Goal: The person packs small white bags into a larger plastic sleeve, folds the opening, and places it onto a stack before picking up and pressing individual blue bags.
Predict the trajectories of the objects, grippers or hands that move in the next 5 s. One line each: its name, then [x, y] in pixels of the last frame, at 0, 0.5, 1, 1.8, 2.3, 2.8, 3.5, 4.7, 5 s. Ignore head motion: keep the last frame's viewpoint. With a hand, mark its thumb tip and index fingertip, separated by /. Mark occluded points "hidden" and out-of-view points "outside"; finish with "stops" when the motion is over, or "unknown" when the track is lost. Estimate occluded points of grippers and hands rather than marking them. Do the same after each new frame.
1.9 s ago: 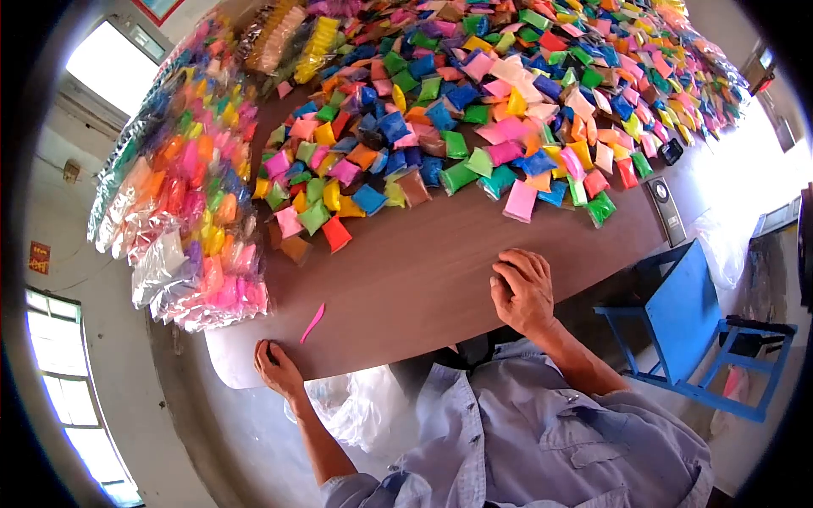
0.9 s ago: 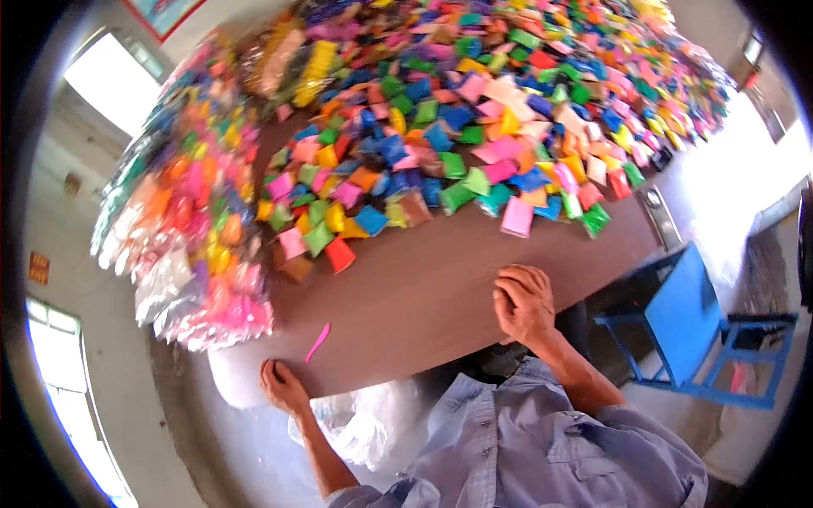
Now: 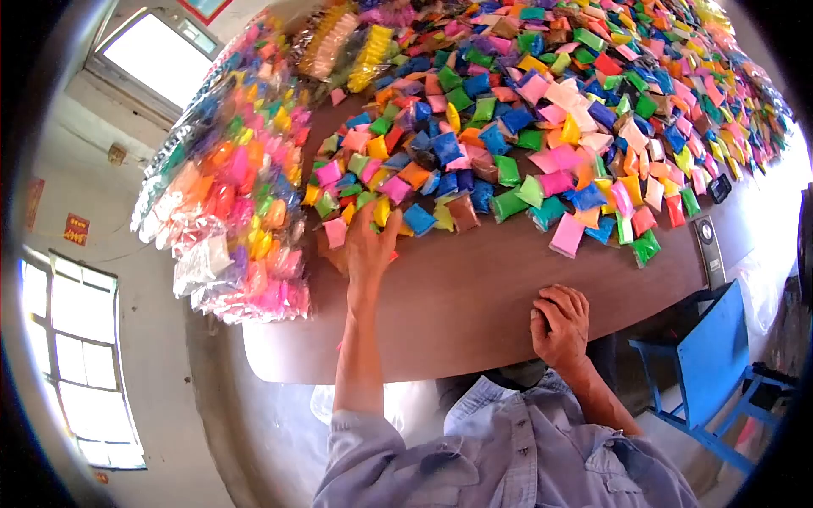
blue clay bag with clear top: hidden hidden [436, 217] [424, 268] [420, 274] [430, 279] [430, 257] stops
light blue clay bag: [418, 220] [418, 220] [418, 220] [418, 220] [418, 220] [418, 220] [418, 220] [408, 273] [408, 272]
bright pink clay bag: hidden hidden [449, 191] [497, 222] stops
left hand: [398, 213]/[375, 202] [516, 181]/[499, 143] [449, 217]/[438, 192] [448, 266]/[425, 237] [426, 291]/[411, 272] [415, 292]/[423, 297] [410, 271]/[400, 269] [411, 273]/[396, 255] [411, 275]/[397, 257]

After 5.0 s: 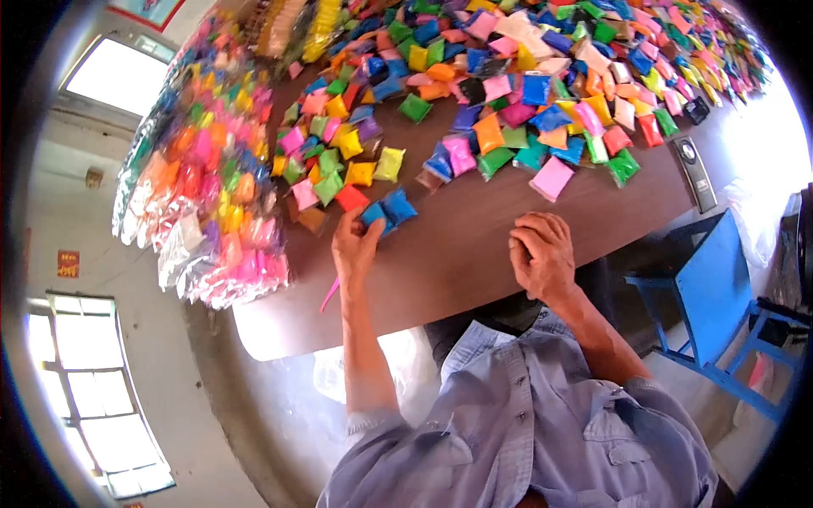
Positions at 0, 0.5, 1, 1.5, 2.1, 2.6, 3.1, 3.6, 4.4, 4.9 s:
blue clay bag with clear top: [399, 207] [399, 207] [411, 206] [468, 224] [498, 222] [478, 228] [481, 238] [470, 239] [401, 179] [433, 154]
light blue clay bag: [375, 217] [378, 217] [382, 217] [382, 217] [382, 217] [382, 217] [382, 218] [397, 92] [381, 89] [381, 89]
left hand: [381, 222]/[365, 207] [409, 210]/[389, 190] [420, 214]/[414, 194] [464, 242]/[468, 223] [467, 253]/[455, 239] [477, 235]/[473, 245] [396, 216]/[375, 211] [415, 93]/[409, 93] [390, 164]/[399, 160] [397, 134]/[400, 145]
right hand: [516, 241]/[517, 234] [517, 242]/[519, 235] [517, 243]/[519, 236] [517, 241]/[518, 236] [502, 209]/[496, 219] [488, 231]/[483, 226] [488, 237]/[488, 226] [485, 243]/[489, 230] [403, 160]/[403, 154] [412, 135]/[411, 133]

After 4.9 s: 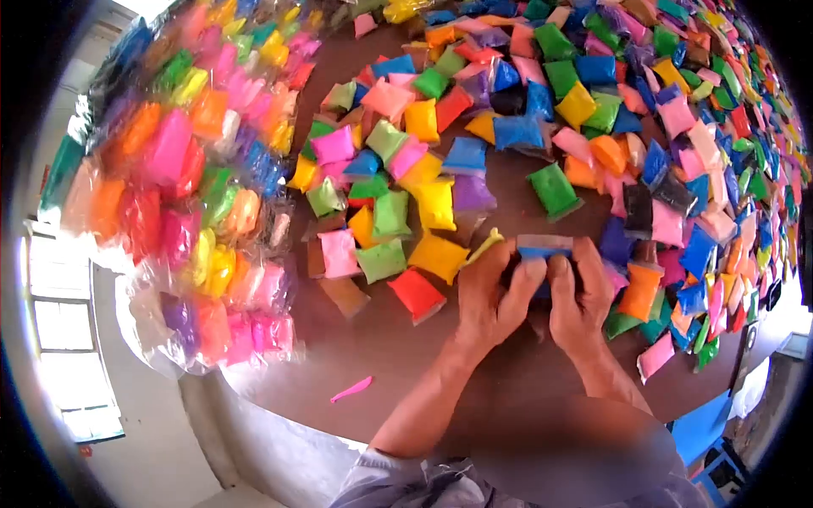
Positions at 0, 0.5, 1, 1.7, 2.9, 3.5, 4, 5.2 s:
blue clay bag with clear top: [544, 257] [539, 279] [539, 256] [546, 258] [543, 271] [545, 258] [621, 236] [526, 274]
dark blue clay bag: hidden hidden hidden hidden hidden hidden [572, 279] [528, 197]
left hand: [540, 258]/[531, 266] [536, 258]/[527, 255] [537, 263]/[517, 276] [549, 273]/[531, 273] [537, 254]/[523, 273] [548, 264]/[529, 271] [581, 323]/[567, 288] [517, 286]/[513, 276]
right hand: [556, 262]/[553, 254] [558, 258]/[551, 255] [554, 259]/[550, 264] [566, 258]/[556, 270] [558, 261]/[552, 255] [565, 257]/[557, 249] [645, 238]/[632, 211] [547, 280]/[540, 273]

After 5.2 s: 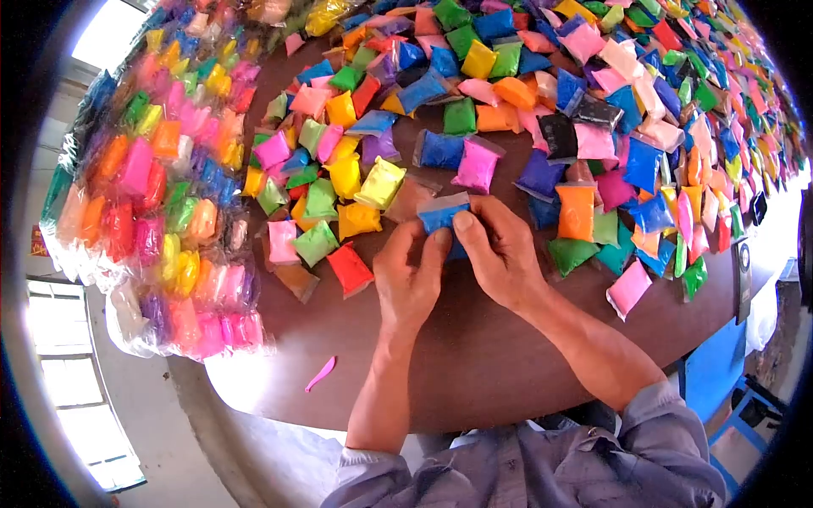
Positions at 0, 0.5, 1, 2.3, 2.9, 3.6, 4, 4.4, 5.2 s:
left hand: [438, 232]/[435, 224] [422, 220]/[428, 226] [434, 225]/[438, 234] [444, 235]/[440, 224] [429, 230]/[433, 215] [432, 229]/[439, 219] [433, 227]/[436, 222] [434, 229]/[434, 230] [438, 231]/[436, 241]
right hand: [462, 216]/[459, 214] [446, 239]/[445, 232] [453, 228]/[450, 217] [459, 223]/[454, 216] [453, 227]/[452, 222] [455, 224]/[454, 214] [455, 224]/[450, 211] [469, 216]/[456, 215] [454, 228]/[450, 217]

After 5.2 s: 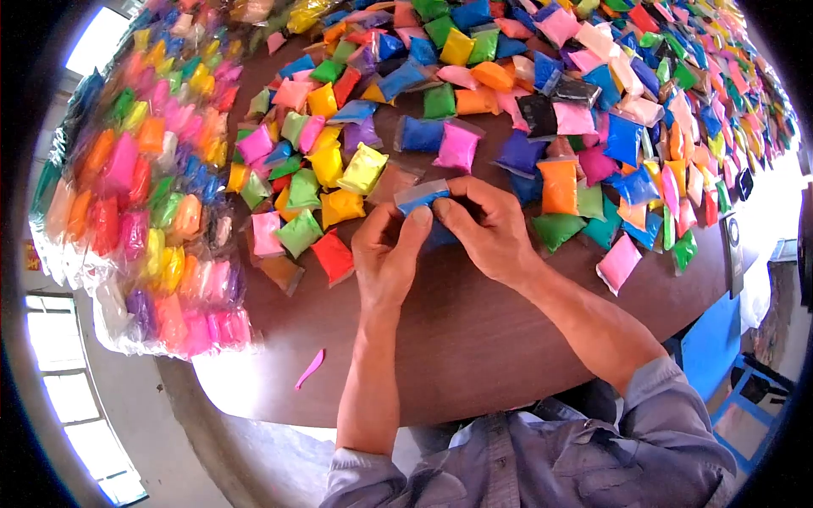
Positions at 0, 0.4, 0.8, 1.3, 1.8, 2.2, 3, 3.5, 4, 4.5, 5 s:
left hand: [421, 210]/[420, 221] [419, 211]/[421, 216] [425, 214]/[427, 212] [426, 214]/[426, 216] [431, 221]/[430, 212] [430, 218]/[425, 207] [419, 212]/[420, 205] [415, 211]/[420, 207] [405, 212]/[411, 201] [412, 208]/[417, 206] [416, 215]/[411, 188]
right hand: [437, 206]/[433, 197] [435, 208]/[430, 198] [434, 207]/[429, 201] [437, 201]/[430, 200] [441, 200]/[432, 191] [442, 199]/[434, 181] [438, 205]/[432, 194] [437, 208]/[433, 200] [436, 212]/[434, 202] [437, 207]/[432, 192] [438, 206]/[432, 180]

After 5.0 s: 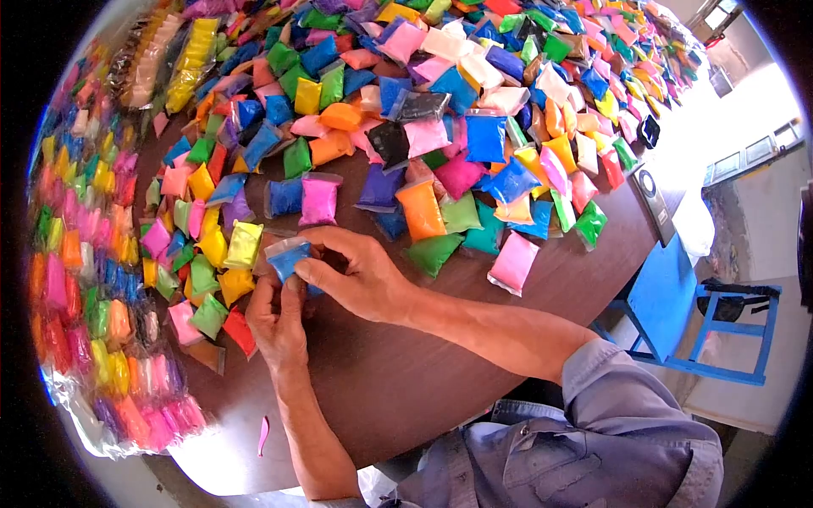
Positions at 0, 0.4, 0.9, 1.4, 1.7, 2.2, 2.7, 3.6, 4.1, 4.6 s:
blue clay bag with clear top: [290, 260] [290, 254] [290, 255] [297, 265] [300, 267] [299, 274] [303, 277] [291, 262] [291, 253] [294, 251]
left hand: [293, 279]/[285, 252] [295, 277]/[283, 250] [288, 277]/[285, 255] [291, 276]/[293, 275] [292, 273]/[295, 276] [290, 275]/[294, 270] [287, 272]/[290, 272] [296, 276]/[298, 279] [303, 279]/[302, 267] [310, 279]/[296, 259]
right hand: [303, 268]/[294, 244] [305, 263]/[299, 238] [302, 267]/[295, 247] [304, 268]/[297, 255] [305, 263]/[299, 253] [305, 267]/[299, 257] [308, 269]/[306, 260] [301, 267]/[296, 252] [308, 262]/[301, 239] [308, 263]/[304, 244]

